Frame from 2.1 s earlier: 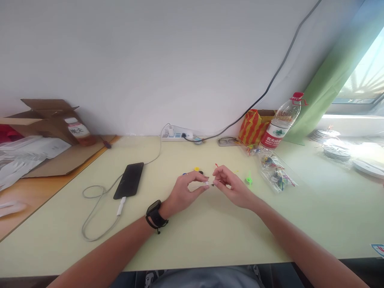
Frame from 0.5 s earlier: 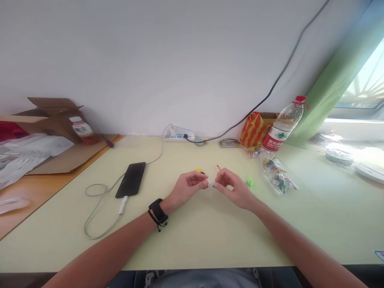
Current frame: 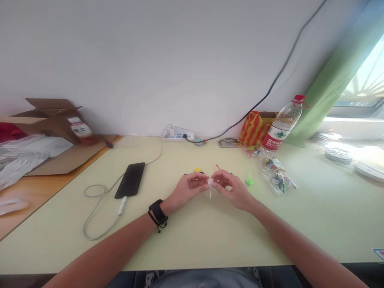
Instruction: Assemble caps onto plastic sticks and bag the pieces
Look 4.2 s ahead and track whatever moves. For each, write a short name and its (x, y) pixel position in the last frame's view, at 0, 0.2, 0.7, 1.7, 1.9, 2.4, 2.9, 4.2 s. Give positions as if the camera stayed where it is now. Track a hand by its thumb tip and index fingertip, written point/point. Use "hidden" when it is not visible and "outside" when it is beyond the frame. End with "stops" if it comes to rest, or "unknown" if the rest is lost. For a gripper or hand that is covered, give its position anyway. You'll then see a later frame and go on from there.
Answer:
white plastic stick with white cap: (210, 182) (209, 182) (208, 182) (208, 181) (208, 181) (211, 182) (209, 183) (202, 173)
left hand: (210, 187)/(210, 180) (208, 183)/(208, 180) (208, 181)/(208, 179) (208, 181)/(207, 179) (208, 181)/(207, 179) (210, 184)/(209, 181) (208, 182)/(208, 179) (200, 174)/(203, 170)
right hand: (214, 184)/(212, 180) (217, 182)/(215, 164) (217, 182)/(223, 184) (217, 181)/(228, 197) (217, 181)/(222, 183) (214, 183)/(217, 182) (218, 181)/(217, 167) (227, 174)/(225, 175)

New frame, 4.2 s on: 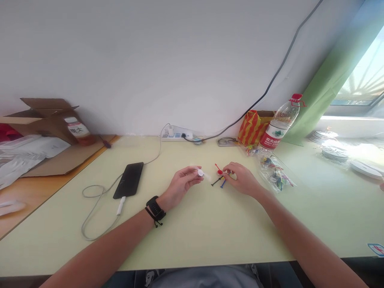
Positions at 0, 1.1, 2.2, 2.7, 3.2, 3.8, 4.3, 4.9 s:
white plastic stick with white cap: (200, 173) (201, 171) (207, 180) (210, 179) (218, 163) (215, 170) stops
black plastic stick: (218, 180) (220, 185) (219, 198) stops
black round cap: (201, 171) (201, 171) (201, 171) (200, 172) (200, 173) (203, 182) (211, 170) (208, 186)
left hand: (199, 173)/(201, 169) (196, 171)/(199, 168) (204, 180)/(206, 178) (206, 183)/(207, 174) (203, 188)/(206, 178) (204, 188)/(207, 186) (204, 188)/(208, 178) (208, 191)/(210, 179)
right hand: (225, 173)/(224, 174) (221, 175)/(218, 177) (212, 181)/(215, 184) (214, 179)/(214, 181) (221, 166)/(218, 165) (219, 170)/(216, 171) (221, 191)/(221, 189) (217, 192)/(217, 188)

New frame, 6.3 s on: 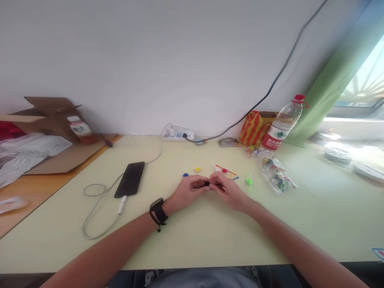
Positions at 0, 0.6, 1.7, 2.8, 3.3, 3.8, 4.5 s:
left hand: (211, 189)/(215, 183) (210, 188)/(210, 185) (207, 181)/(206, 177) stops
right hand: (213, 186)/(212, 185) (214, 182)/(213, 179) (215, 182)/(223, 190) (217, 179)/(214, 175) (220, 175)/(221, 190) (223, 168)/(226, 189) (221, 171)/(214, 181)

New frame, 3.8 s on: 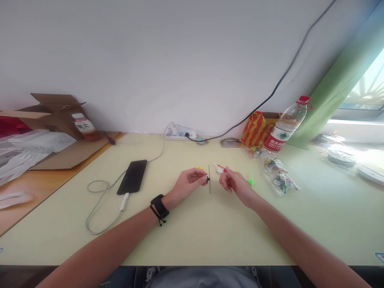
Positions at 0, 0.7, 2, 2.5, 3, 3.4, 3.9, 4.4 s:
right hand: (225, 168)/(228, 189) (223, 171)/(216, 181) (223, 171)/(216, 180) (218, 180)/(217, 181) (216, 183)/(212, 168) (217, 184)/(213, 166) (216, 185)/(220, 192) (216, 187)/(219, 190)

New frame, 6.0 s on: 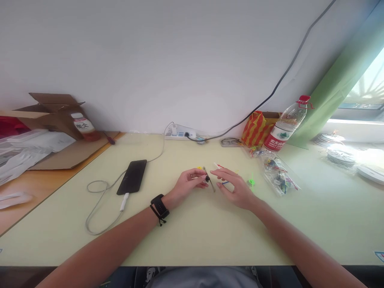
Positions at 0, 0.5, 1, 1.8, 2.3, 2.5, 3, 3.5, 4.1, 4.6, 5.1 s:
black plastic stick: (209, 179) (209, 180) (210, 181) (210, 182) (210, 181) (210, 181) (209, 181) (212, 191) (211, 179) (212, 167) (214, 167)
black round cap: (207, 179) (207, 180) (208, 181) (209, 182) (208, 181) (208, 181) (211, 183) hidden hidden (212, 169) (213, 168)
blue round cap: hidden hidden hidden hidden hidden hidden (187, 172) (188, 173) (189, 173) (196, 177) (203, 180)
left hand: (207, 177)/(207, 176) (207, 178)/(207, 179) (208, 179)/(208, 179) (209, 180)/(209, 180) (208, 179)/(208, 179) (208, 180)/(209, 180) (212, 189)/(210, 186) (197, 176)/(199, 169) (194, 177)/(197, 168) (199, 179)/(202, 175) (207, 185)/(206, 181)
right hand: (220, 185)/(211, 175) (219, 185)/(213, 167) (214, 188)/(220, 191) (218, 183)/(217, 165) (219, 180)/(218, 192) (217, 181)/(215, 190) (215, 188)/(220, 194) (214, 194)/(217, 198) (212, 180)/(213, 181) (216, 168)/(218, 169) (232, 178)/(230, 183)

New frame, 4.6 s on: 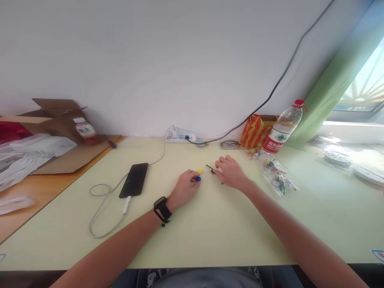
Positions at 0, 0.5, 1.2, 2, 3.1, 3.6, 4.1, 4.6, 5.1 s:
blue plastic stick: hidden (230, 180) (209, 185) (210, 190) (214, 183) (213, 181) (207, 173) (199, 180) (200, 183)
blue round cap: (197, 179) (204, 182) (211, 185) (210, 189) (212, 183) (211, 183) (205, 174) (198, 179) (199, 186)
left hand: (200, 182)/(203, 177) (208, 187)/(207, 183) (215, 191)/(217, 184) (213, 194)/(214, 191) (211, 186)/(211, 181) (210, 183)/(209, 180) (204, 174)/(205, 172) (199, 168)/(205, 173) (206, 189)/(207, 179)
right hand: (217, 170)/(218, 172) (233, 180)/(231, 185) (219, 188)/(213, 185) (218, 189)/(217, 187) (221, 183)/(218, 175) (226, 180)/(236, 199) (237, 176)/(237, 179) (239, 182)/(237, 184) (237, 183)/(237, 185)

